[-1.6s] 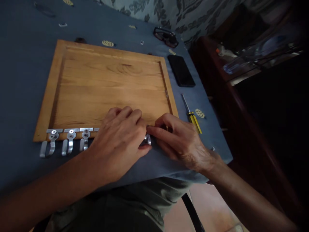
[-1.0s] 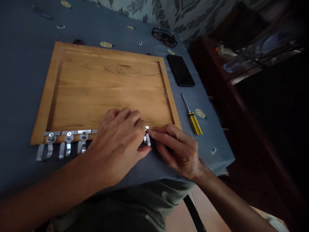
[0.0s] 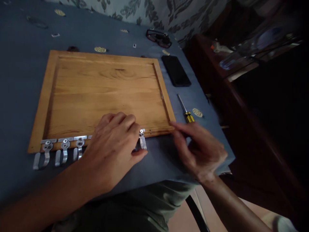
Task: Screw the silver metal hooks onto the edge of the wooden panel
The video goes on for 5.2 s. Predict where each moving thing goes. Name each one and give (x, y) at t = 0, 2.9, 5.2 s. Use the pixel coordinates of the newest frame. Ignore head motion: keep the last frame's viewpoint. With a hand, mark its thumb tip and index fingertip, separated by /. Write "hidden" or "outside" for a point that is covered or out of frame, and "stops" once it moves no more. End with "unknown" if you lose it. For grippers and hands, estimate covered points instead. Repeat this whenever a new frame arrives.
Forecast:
yellow and black screwdriver: (188, 115) (196, 125) hidden
right hand: (176, 130)/(168, 123) (181, 126)/(187, 111) unknown

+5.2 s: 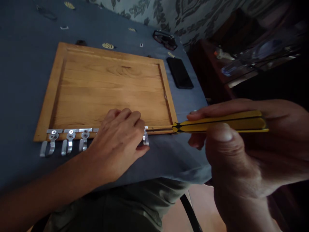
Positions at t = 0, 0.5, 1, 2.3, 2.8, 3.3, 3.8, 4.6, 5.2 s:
yellow and black screwdriver: hidden (194, 128) (218, 124) (150, 128) (158, 128) (163, 139) (151, 129) (151, 129) (166, 131)

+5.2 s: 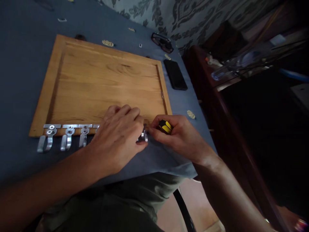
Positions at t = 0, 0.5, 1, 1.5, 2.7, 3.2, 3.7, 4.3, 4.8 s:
yellow and black screwdriver: (165, 127) (161, 125) (160, 125) (175, 131) (159, 135) (159, 125) (158, 122) (159, 125) (160, 126)
right hand: (148, 130)/(154, 136) (140, 126)/(152, 134) (142, 126)/(154, 134) (153, 128)/(154, 130) (149, 132)/(146, 133) (139, 125)/(151, 131) (138, 123)/(151, 130) (140, 121)/(149, 130) (142, 121)/(149, 130)

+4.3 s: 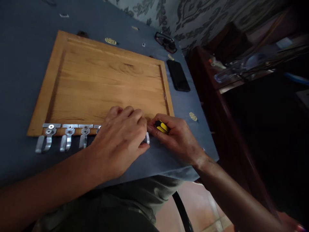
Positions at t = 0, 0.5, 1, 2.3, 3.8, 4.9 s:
yellow and black screwdriver: (162, 127) (162, 128) (161, 130) (160, 143) (173, 135) (163, 134)
right hand: (143, 123)/(151, 131) (144, 123)/(151, 132) (148, 127)/(148, 130) (153, 142)/(148, 140) (154, 132)/(155, 132) (148, 132)/(146, 133)

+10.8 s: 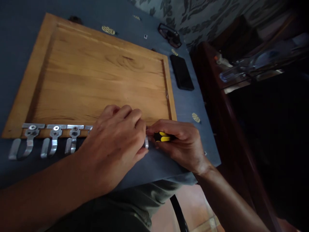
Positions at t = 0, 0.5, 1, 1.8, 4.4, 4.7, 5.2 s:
yellow and black screwdriver: (163, 137) (161, 136) (163, 138) (161, 142) (242, 154) (227, 150) (215, 145)
left hand: (139, 139)/(136, 137) (139, 138)/(136, 137) (139, 139)/(137, 137) (140, 140)/(137, 137) (139, 139)/(139, 133) (139, 140)/(142, 130) (139, 140)/(141, 131)
right hand: (149, 137)/(145, 139) (148, 135)/(146, 140) (148, 136)/(144, 137) (148, 137)/(145, 139) (235, 139)/(224, 147) (269, 151)/(205, 146) (256, 147)/(203, 139)

